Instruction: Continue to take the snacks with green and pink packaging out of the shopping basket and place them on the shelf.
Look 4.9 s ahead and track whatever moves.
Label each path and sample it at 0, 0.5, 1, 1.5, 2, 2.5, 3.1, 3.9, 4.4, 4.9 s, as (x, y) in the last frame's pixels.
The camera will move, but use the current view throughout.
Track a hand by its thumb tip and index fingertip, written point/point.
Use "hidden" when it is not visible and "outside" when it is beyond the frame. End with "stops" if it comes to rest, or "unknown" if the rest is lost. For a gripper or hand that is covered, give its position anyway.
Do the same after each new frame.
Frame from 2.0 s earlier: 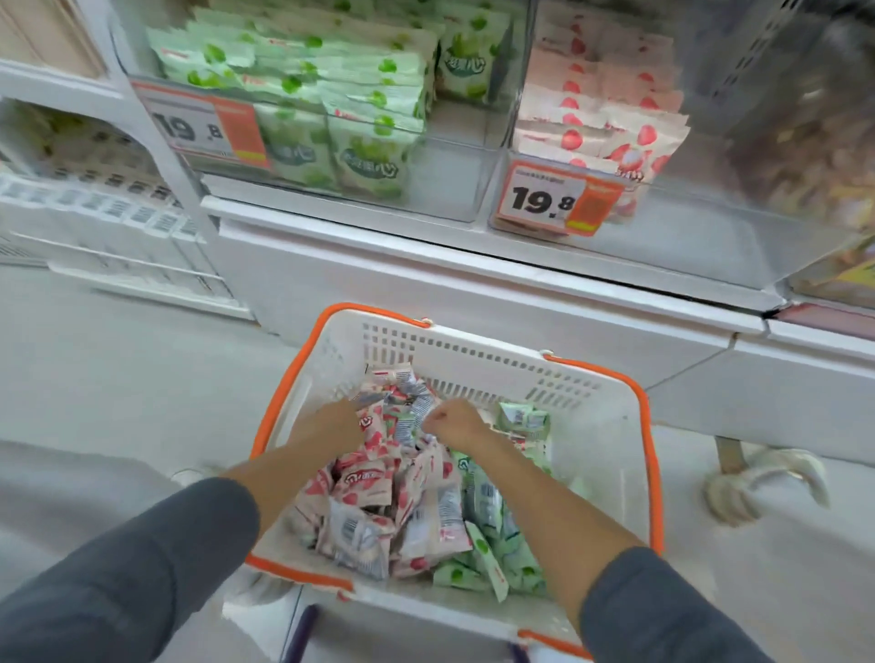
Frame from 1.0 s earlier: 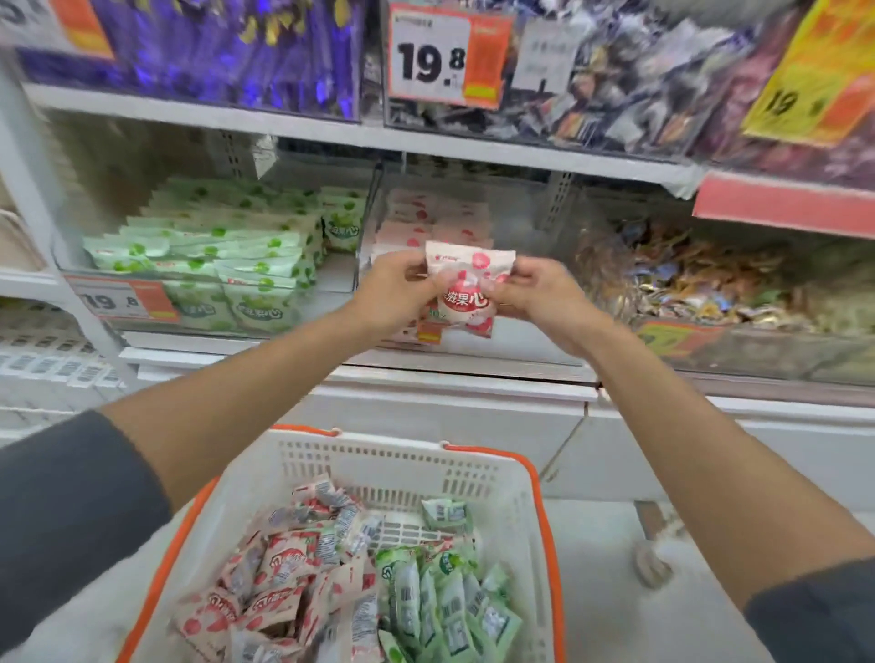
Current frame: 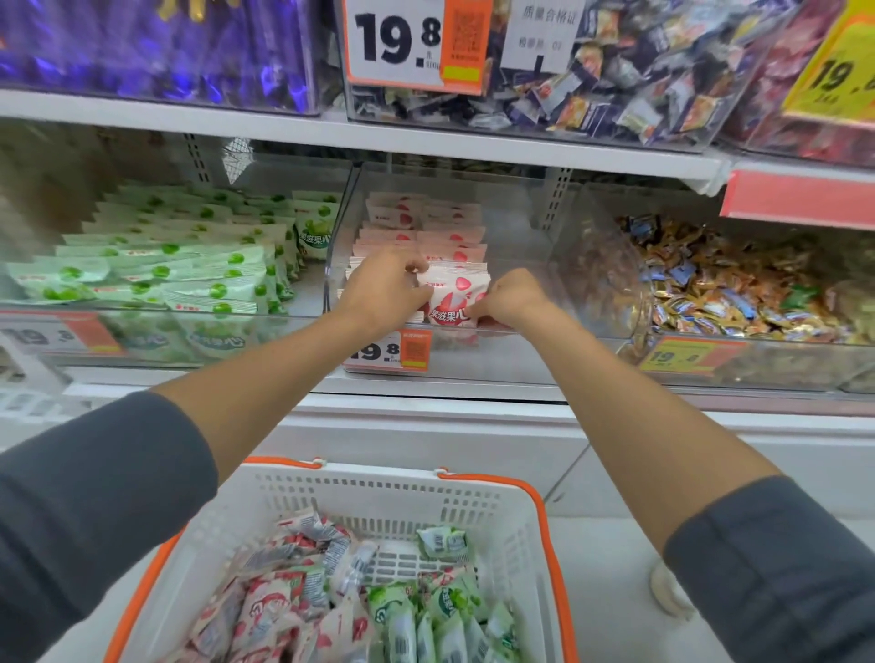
pink snack packet: hidden hidden hidden (310, 529) (375, 411) (407, 357) (476, 277) (454, 332) (457, 339) (457, 339)
left hand: (427, 284)/(425, 266) (385, 346)/(385, 342) (232, 609)/(227, 593) (289, 514)/(304, 501) (367, 371)/(365, 400) (378, 299)/(370, 357) (455, 236)/(426, 279) (438, 294)/(433, 295) (383, 389)/(375, 389) (259, 540)/(265, 538)
right hand: (458, 316)/(487, 314) (425, 335)/(419, 329) (331, 571)/(320, 567) (278, 570)/(315, 505) (374, 375)/(359, 410) (414, 320)/(407, 372) (476, 276)/(497, 303) (480, 330)/(488, 320) (403, 390)/(398, 387) (339, 586)/(358, 601)

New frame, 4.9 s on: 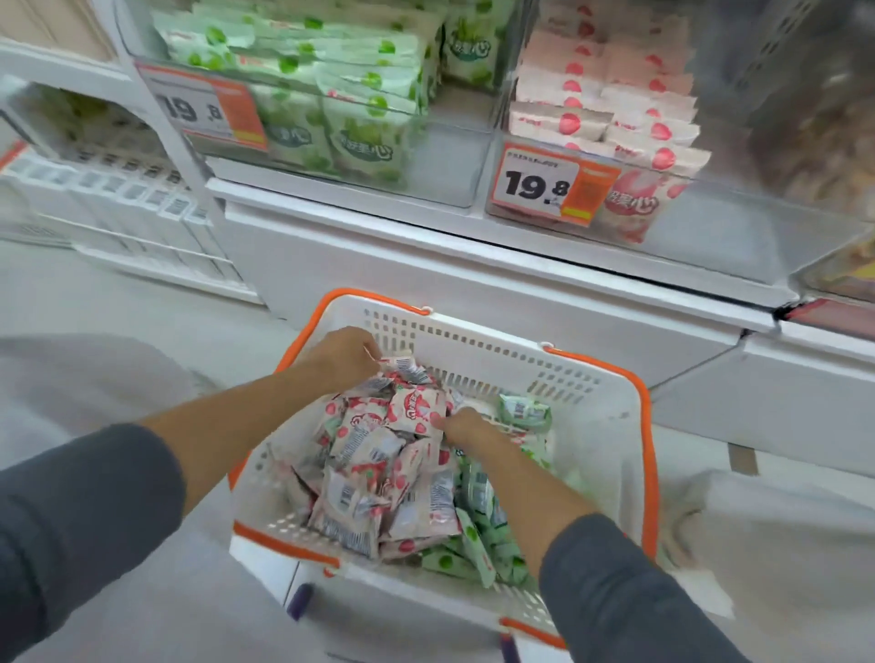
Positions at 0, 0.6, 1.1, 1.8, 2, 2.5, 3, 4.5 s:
pink snack packet: (417, 410) (547, 295) (688, 126) (640, 189) (641, 189) (644, 198) stops
left hand: (372, 365)/(377, 365) (525, 308)/(516, 291) (659, 151)/(635, 137) (631, 149)/(589, 163) (635, 141)/(610, 165) (414, 342)/(427, 348) (407, 383)/(407, 392) (685, 155)/(638, 129)
right hand: (430, 421)/(444, 438) (570, 311)/(568, 282) (707, 153)/(720, 144) (667, 170)/(663, 193) (671, 166)/(665, 179) (508, 372)/(494, 374) (457, 410)/(455, 417) (712, 124)/(718, 156)

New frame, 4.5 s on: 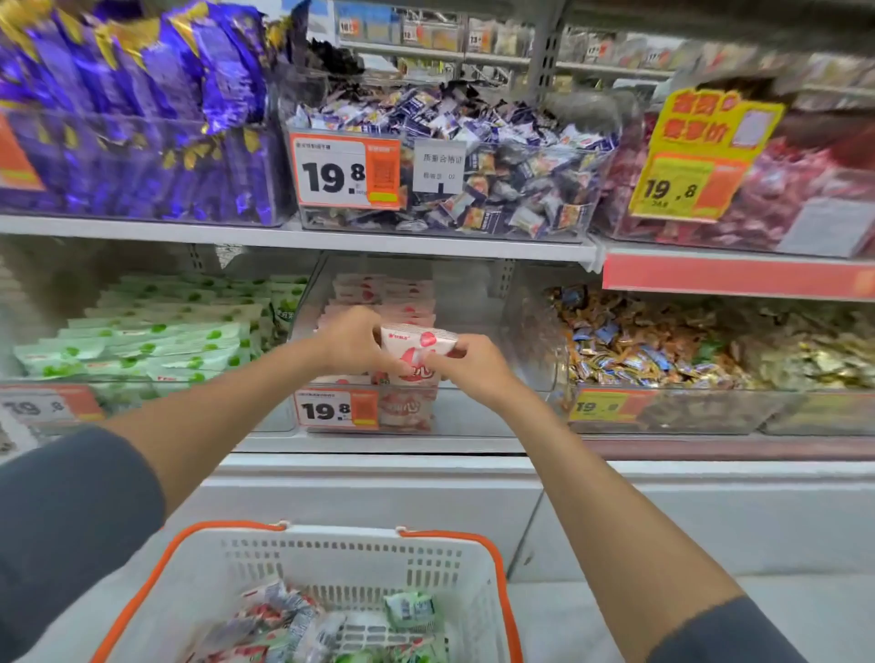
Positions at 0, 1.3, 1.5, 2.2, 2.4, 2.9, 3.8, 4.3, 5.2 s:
pink snack packet: (414, 354) (401, 394) stops
pink snack packet: hidden hidden hidden hidden hidden hidden hidden (264, 592) (348, 432)
left hand: (412, 376)/(377, 366) (387, 313)/(378, 326) (382, 321)/(379, 319) (385, 310)/(380, 294) (381, 315)/(376, 292) (380, 312)/(380, 299) (250, 559)/(247, 591) (209, 633)/(213, 617) (343, 378)/(325, 425)
right hand: (416, 358)/(432, 374) (436, 305)/(452, 340) (446, 312)/(433, 351) (443, 273)/(410, 311) (420, 278)/(390, 308) (406, 319)/(380, 360) (341, 618)/(337, 607) (284, 590)/(280, 608) (379, 378)/(380, 408)

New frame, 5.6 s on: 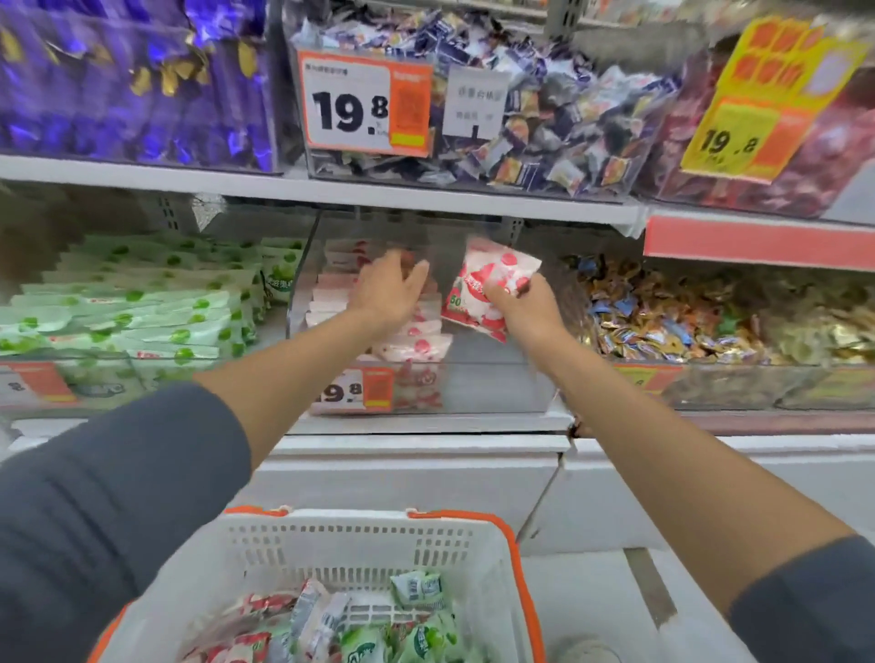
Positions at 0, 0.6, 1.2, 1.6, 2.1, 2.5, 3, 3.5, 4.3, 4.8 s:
pink snack packet: (488, 288) (458, 275) (449, 275) (449, 275) (449, 275) (449, 275) (449, 275) (449, 275) (449, 275) hidden
pink snack packet: hidden hidden hidden hidden hidden hidden (319, 521) (356, 472) (357, 474) (496, 282)
left hand: (426, 260)/(410, 270) (419, 279)/(409, 255) (423, 273)/(410, 252) (364, 387)/(354, 390) (243, 558)/(240, 560) (243, 607)/(223, 622) (300, 530)/(303, 538) (359, 454)/(367, 467) (347, 449)/(345, 483) (420, 256)/(416, 276)
right hand: (481, 283)/(495, 284) (474, 278)/(478, 280) (481, 283)/(479, 283) (400, 381)/(390, 377) (348, 592)/(331, 582) (330, 626)/(303, 607) (328, 534)/(312, 524) (354, 435)/(364, 451) (368, 416)/(372, 473) (485, 292)/(501, 293)

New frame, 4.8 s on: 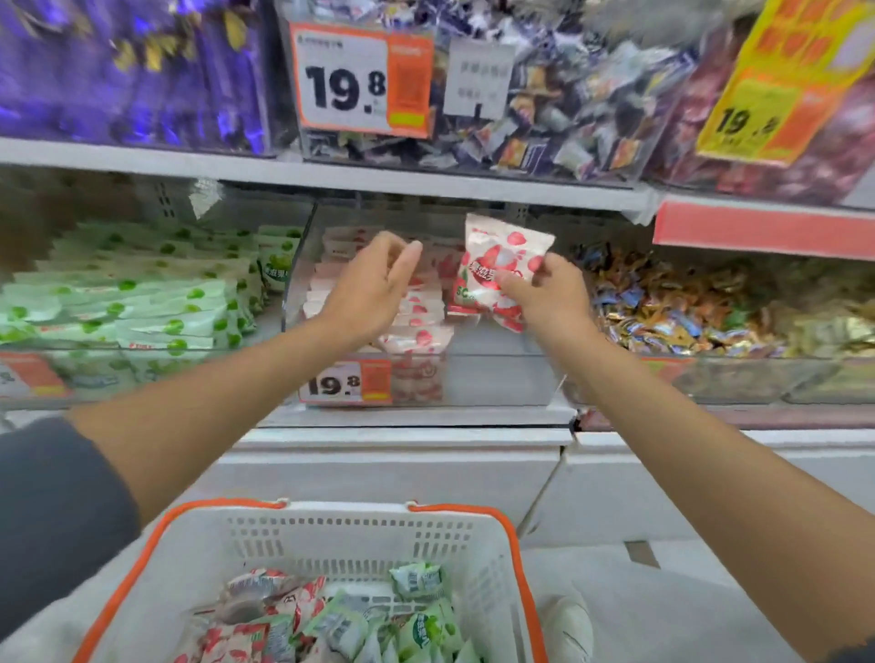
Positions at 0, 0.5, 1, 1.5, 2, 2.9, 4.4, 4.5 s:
pink snack packet: (498, 272) (456, 273) (457, 271) (449, 274) (449, 274) (449, 274) hidden hidden
pink snack packet: hidden hidden hidden hidden hidden (351, 506) hidden (463, 285)
left hand: (419, 244)/(415, 265) (412, 279)/(405, 260) (405, 266)/(402, 262) (311, 466)/(312, 475) (278, 549)/(283, 564) (358, 478)/(339, 514) (413, 286)/(404, 295) (413, 284)/(404, 296)
right hand: (486, 282)/(503, 283) (444, 274)/(458, 274) (468, 285)/(472, 281) (350, 455)/(344, 450) outside/(325, 651) (333, 433)/(366, 477) unknown

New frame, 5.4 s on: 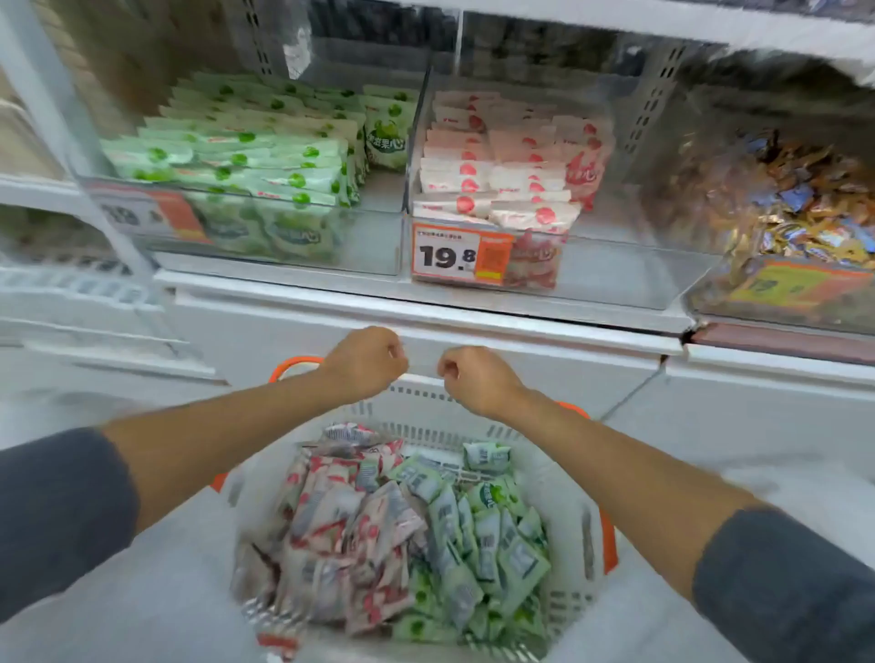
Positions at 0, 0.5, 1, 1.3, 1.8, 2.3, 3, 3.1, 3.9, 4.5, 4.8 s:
green snack packet: (418, 478) (410, 470) (410, 353) (388, 282) (359, 287) (345, 262) (366, 89) (368, 95) (375, 135) (380, 137) hidden
left hand: (397, 361)/(398, 372) (373, 413)/(366, 429) (411, 353)/(405, 354) (401, 304)/(404, 307) (360, 296)/(365, 286) (366, 291)/(369, 288) (345, 122)/(349, 113) (344, 123)/(348, 111) (341, 124)/(342, 105) (330, 113)/(337, 110) (337, 210)/(333, 221)
right hand: (454, 374)/(442, 376) (426, 492)/(417, 465) (395, 324)/(403, 346) (401, 267)/(399, 285) (388, 302)/(387, 254) (363, 265)/(361, 245) (384, 99)/(394, 65) (387, 109)/(398, 75) (403, 119)/(396, 109) (388, 95)/(378, 98) (343, 176)/(338, 176)

